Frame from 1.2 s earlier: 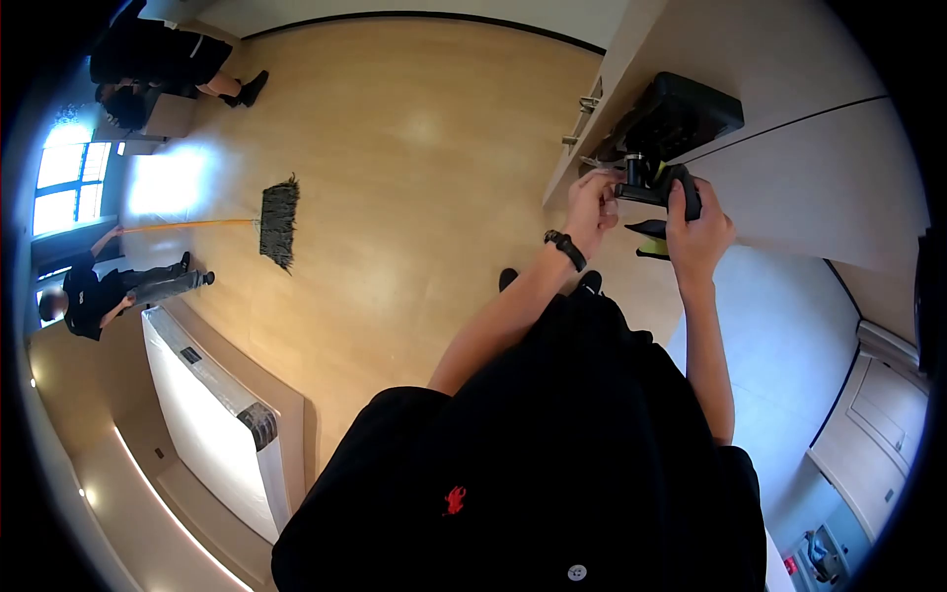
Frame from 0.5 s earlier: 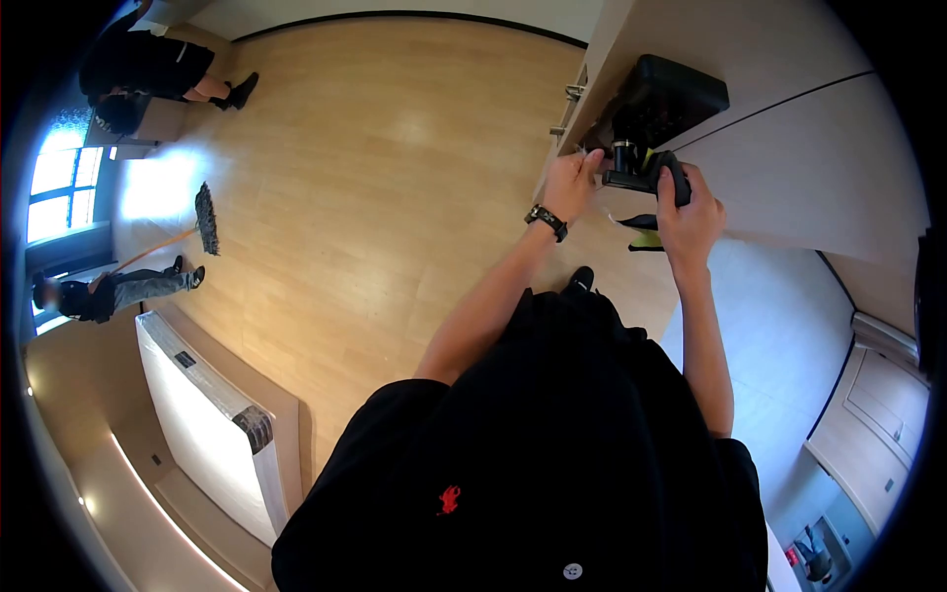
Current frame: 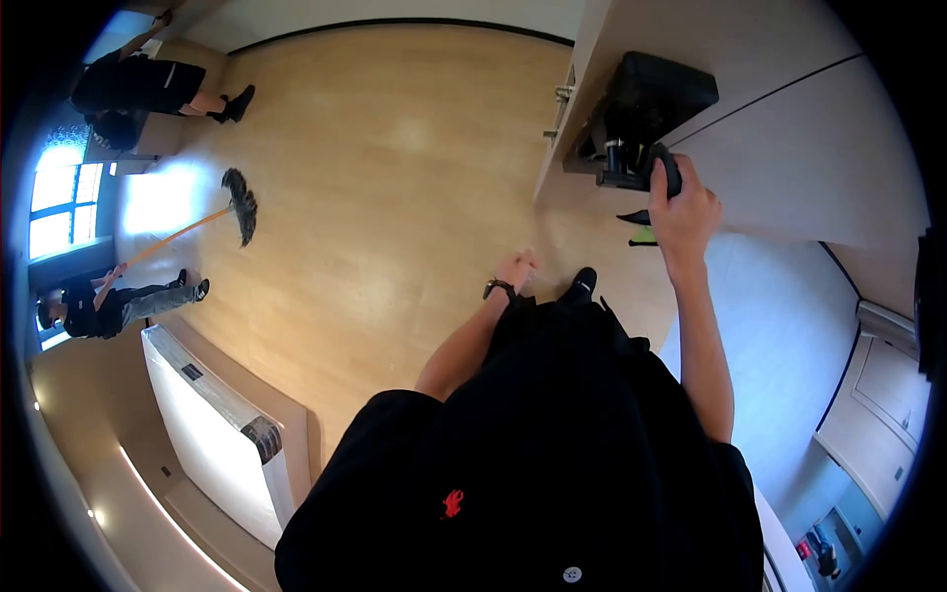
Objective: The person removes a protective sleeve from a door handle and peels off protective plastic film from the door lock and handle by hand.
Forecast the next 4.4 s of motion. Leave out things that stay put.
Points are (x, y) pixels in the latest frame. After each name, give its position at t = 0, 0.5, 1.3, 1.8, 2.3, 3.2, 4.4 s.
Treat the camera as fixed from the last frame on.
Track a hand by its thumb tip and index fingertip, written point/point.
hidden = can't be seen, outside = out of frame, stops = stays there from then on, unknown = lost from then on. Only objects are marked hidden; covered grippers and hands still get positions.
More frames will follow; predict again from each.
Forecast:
dark gray foam handle sleeve: (667, 169) (667, 172) (627, 179) (659, 185) (670, 191) (702, 201) (685, 193)
clear plastic film strip: (530, 255) (535, 225) (565, 234) (588, 241) hidden hidden hidden
left hand: (535, 254)/(537, 271) (532, 237)/(530, 220) (524, 240)/(521, 268) (603, 244)/(604, 226) (546, 231)/(556, 261) (568, 218)/(583, 221) (602, 186)/(583, 190)
right hand: (660, 164)/(668, 164) (658, 167)/(666, 167) (629, 176)/(642, 171) (654, 181)/(665, 191) (664, 188)/(672, 190) (699, 197)/(704, 206) (682, 193)/(693, 195)

